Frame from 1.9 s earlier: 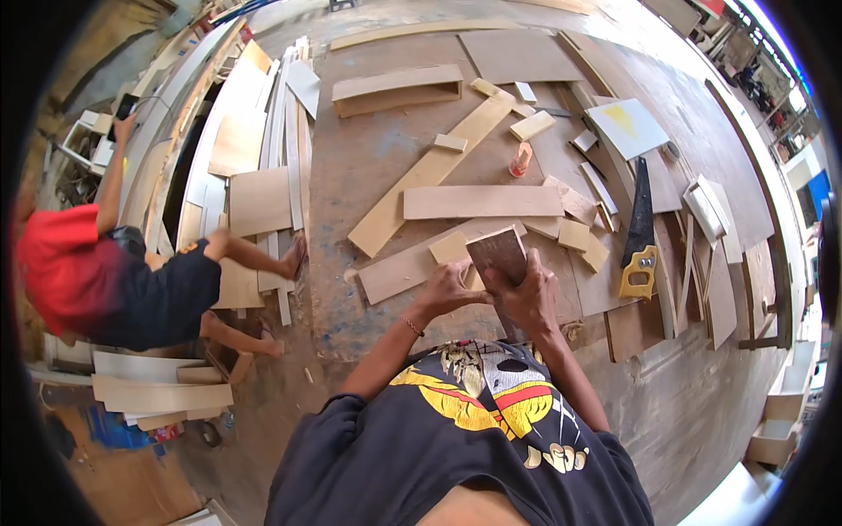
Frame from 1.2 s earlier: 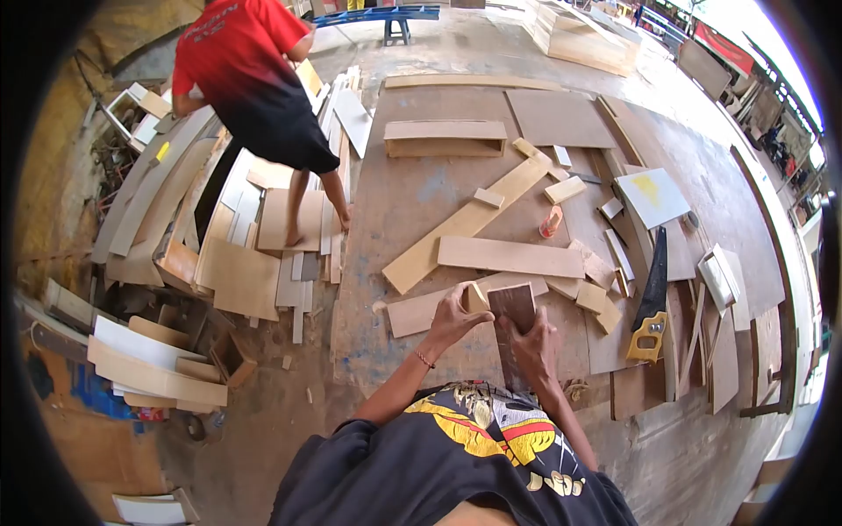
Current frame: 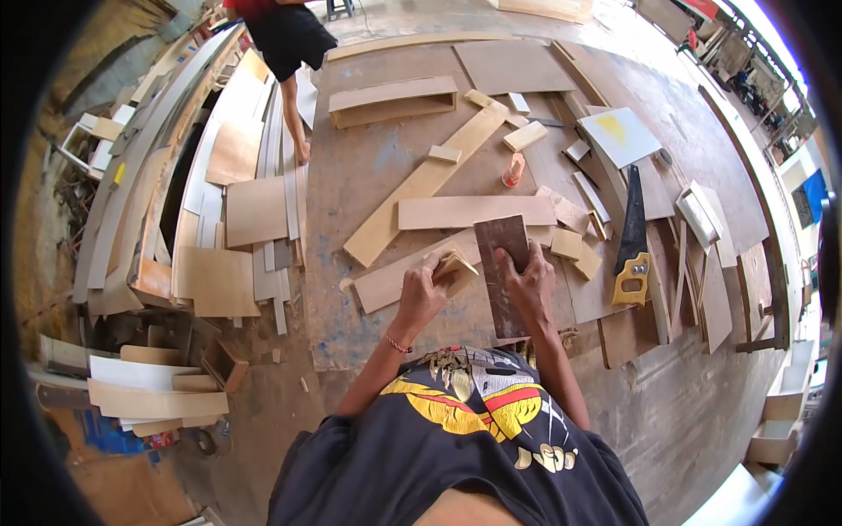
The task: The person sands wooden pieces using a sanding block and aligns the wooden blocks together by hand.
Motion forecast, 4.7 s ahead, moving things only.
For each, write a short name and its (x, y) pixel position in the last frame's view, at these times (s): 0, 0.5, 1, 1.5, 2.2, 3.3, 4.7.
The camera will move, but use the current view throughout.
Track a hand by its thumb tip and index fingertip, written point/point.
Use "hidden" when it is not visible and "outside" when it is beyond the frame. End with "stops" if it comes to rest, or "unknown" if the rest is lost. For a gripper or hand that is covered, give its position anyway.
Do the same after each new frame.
dark brown sanding block: (507, 274) (493, 271) (485, 287) (488, 282) (488, 282) (566, 261) (575, 255)
small square plywood block: (455, 272) (459, 282) (446, 278) (451, 285) (451, 288) (523, 261) (537, 245)
left hand: (454, 274)/(450, 256) (461, 289)/(466, 283) (451, 284)/(453, 276) (449, 289)/(456, 280) (450, 292)/(454, 284) (523, 266)/(527, 260) (536, 250)/(534, 241)
right hand: (501, 251)/(519, 250) (482, 260)/(508, 260) (476, 277)/(502, 274) (477, 271)/(503, 268) (475, 272)/(501, 269) (559, 252)/(579, 253) (569, 236)/(564, 237)

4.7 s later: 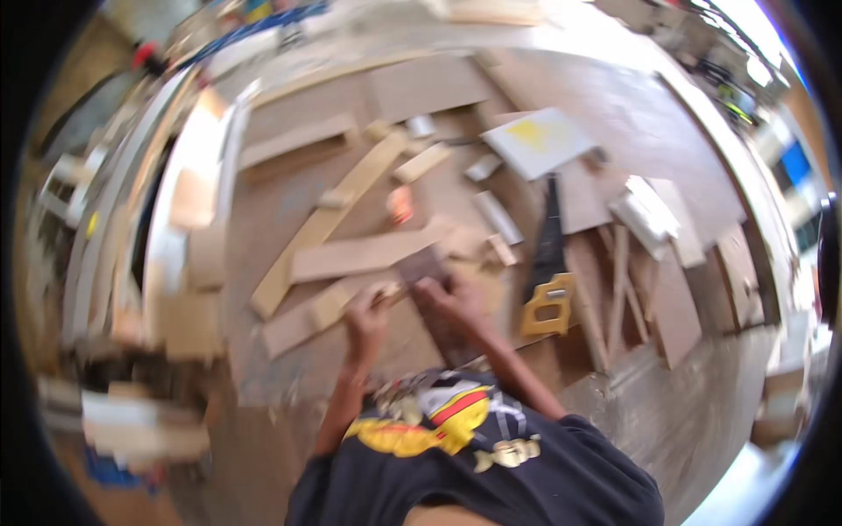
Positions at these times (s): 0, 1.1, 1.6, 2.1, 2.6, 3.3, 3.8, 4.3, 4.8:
dark brown sanding block: (435, 300) (432, 300) (421, 308) (420, 296) (399, 297) (398, 307) (408, 303) (410, 292) (412, 300)
small square plywood block: (387, 295) (398, 315) (383, 328) (380, 310) (385, 311) (383, 319) (389, 316) (389, 312) (383, 316)
left hand: (385, 300)/(383, 291) (396, 322)/(391, 318) (374, 337)/(368, 329) (374, 316)/(368, 308) (385, 325)/(383, 317) (387, 331)/(383, 320) (392, 331)/(387, 315) (387, 327)/(387, 316) (379, 330)/(377, 317)
right hand: (420, 282)/(426, 280) (426, 305)/(446, 296) (410, 299)/(431, 293) (409, 289)/(428, 279) (393, 300)/(413, 287) (390, 304)/(410, 289) (396, 300)/(419, 286) (397, 285)/(416, 272) (399, 290)/(419, 281)

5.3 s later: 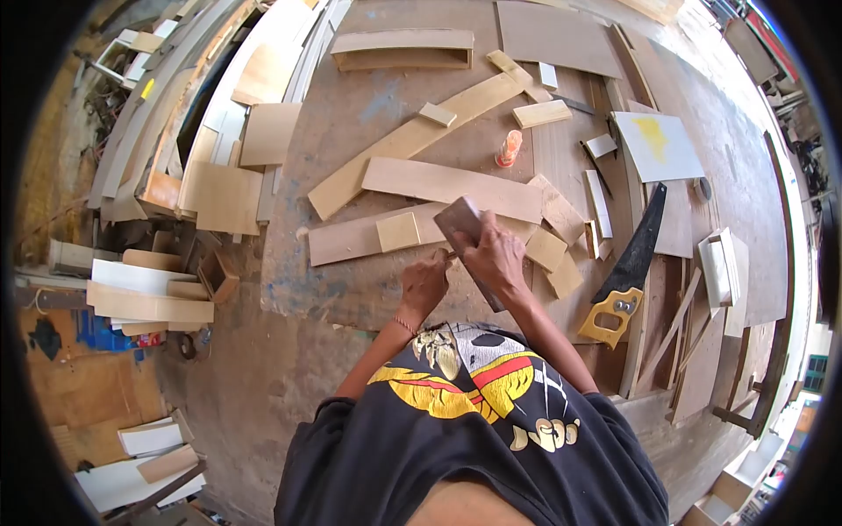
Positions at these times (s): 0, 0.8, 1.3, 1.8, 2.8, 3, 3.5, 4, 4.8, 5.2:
dark brown sanding block: (468, 241) (492, 272) (478, 259) (487, 260) (477, 258) (479, 257) (475, 247) (466, 245) (474, 253) (473, 257)
left hand: (444, 264)/(442, 261) (445, 263)/(446, 256) (441, 272)/(442, 260) (444, 267)/(441, 260) (430, 252)/(434, 244) (431, 255)/(423, 247) (431, 259)/(419, 250) (427, 260)/(415, 248) (425, 266)/(413, 256) (427, 268)/(428, 256)
right hand: (462, 236)/(485, 227) (488, 272)/(511, 263) (471, 260)/(493, 251) (480, 254)/(502, 246) (470, 251)/(495, 243) (470, 254)/(495, 250) (471, 242)/(496, 241) (459, 245)/(482, 242) (461, 245)/(485, 241) (458, 251)/(483, 236)

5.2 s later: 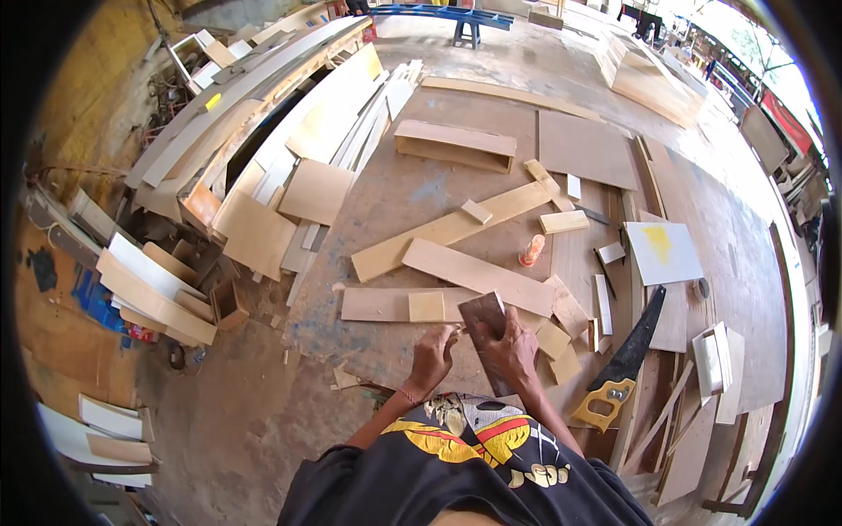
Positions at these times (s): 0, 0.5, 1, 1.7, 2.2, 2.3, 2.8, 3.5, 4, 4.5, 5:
dark brown sanding block: (489, 337) (489, 336) (499, 355) (510, 350) stops
small square plywood block: (455, 331) (455, 334) (453, 327) (428, 304) (426, 303) (427, 302) (430, 301) (433, 305) stops
left hand: (451, 337)/(454, 328) (449, 341)/(457, 330) (446, 338)/(457, 335) (402, 322)/(399, 313) (413, 310)/(407, 305) (413, 311)/(406, 300) (412, 311)/(408, 302) (415, 306)/(413, 305) (423, 315)/(416, 300) stops
right hand: (481, 326)/(503, 318) (483, 325)/(501, 315) (501, 331)/(516, 328) (443, 301)/(450, 291) (439, 306)/(444, 299) (441, 306)/(443, 296) (446, 307)/(446, 285) (447, 312)/(453, 294) stops

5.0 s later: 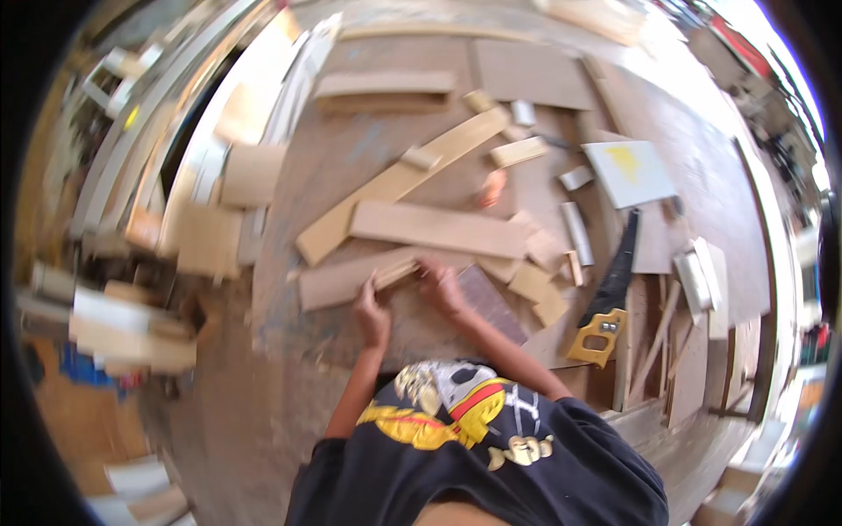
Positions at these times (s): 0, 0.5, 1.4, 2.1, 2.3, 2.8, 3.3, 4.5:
small square plywood block: (397, 276) (454, 285) (475, 342) (485, 370) (484, 371) (476, 380) (473, 378) (478, 370)
small square plywood block: (395, 270) (471, 299) hidden hidden hidden hidden hidden hidden
left hand: (383, 285)/(375, 273) (434, 305)/(432, 292) (460, 350)/(475, 344) (471, 363)/(478, 350) (466, 366)/(466, 356) (458, 369)/(456, 370) (454, 363)/(453, 367) (463, 354)/(465, 359)
right hand: (416, 277)/(415, 260) (447, 276)/(467, 271) (470, 357)/(508, 353) (484, 381)/(524, 377) (487, 382)/(530, 379) (478, 390)/(521, 388) (475, 387)/(519, 385) unknown

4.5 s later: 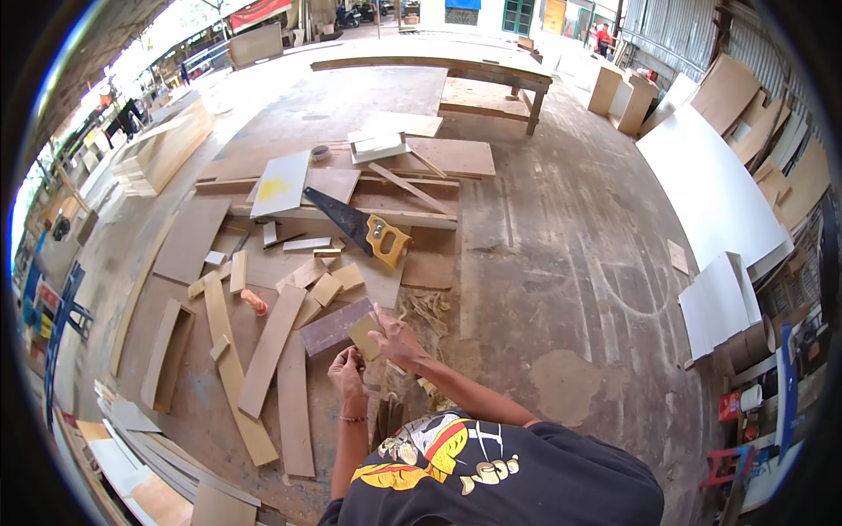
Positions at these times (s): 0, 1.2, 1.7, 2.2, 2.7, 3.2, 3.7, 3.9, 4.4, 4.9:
small square plywood block: (366, 337) (342, 335) (208, 230) (337, 346) (346, 356) (339, 362) (333, 367) (331, 365) (316, 335) (306, 276)
left hand: (350, 347)/(356, 346) (334, 349)/(330, 342) (207, 258)/(203, 245) (331, 363)/(327, 354) (335, 369)/(335, 366) (330, 367)/(334, 365) (336, 366)/(335, 369) (338, 369)/(336, 372) (306, 343)/(313, 341) (287, 294)/(302, 284)

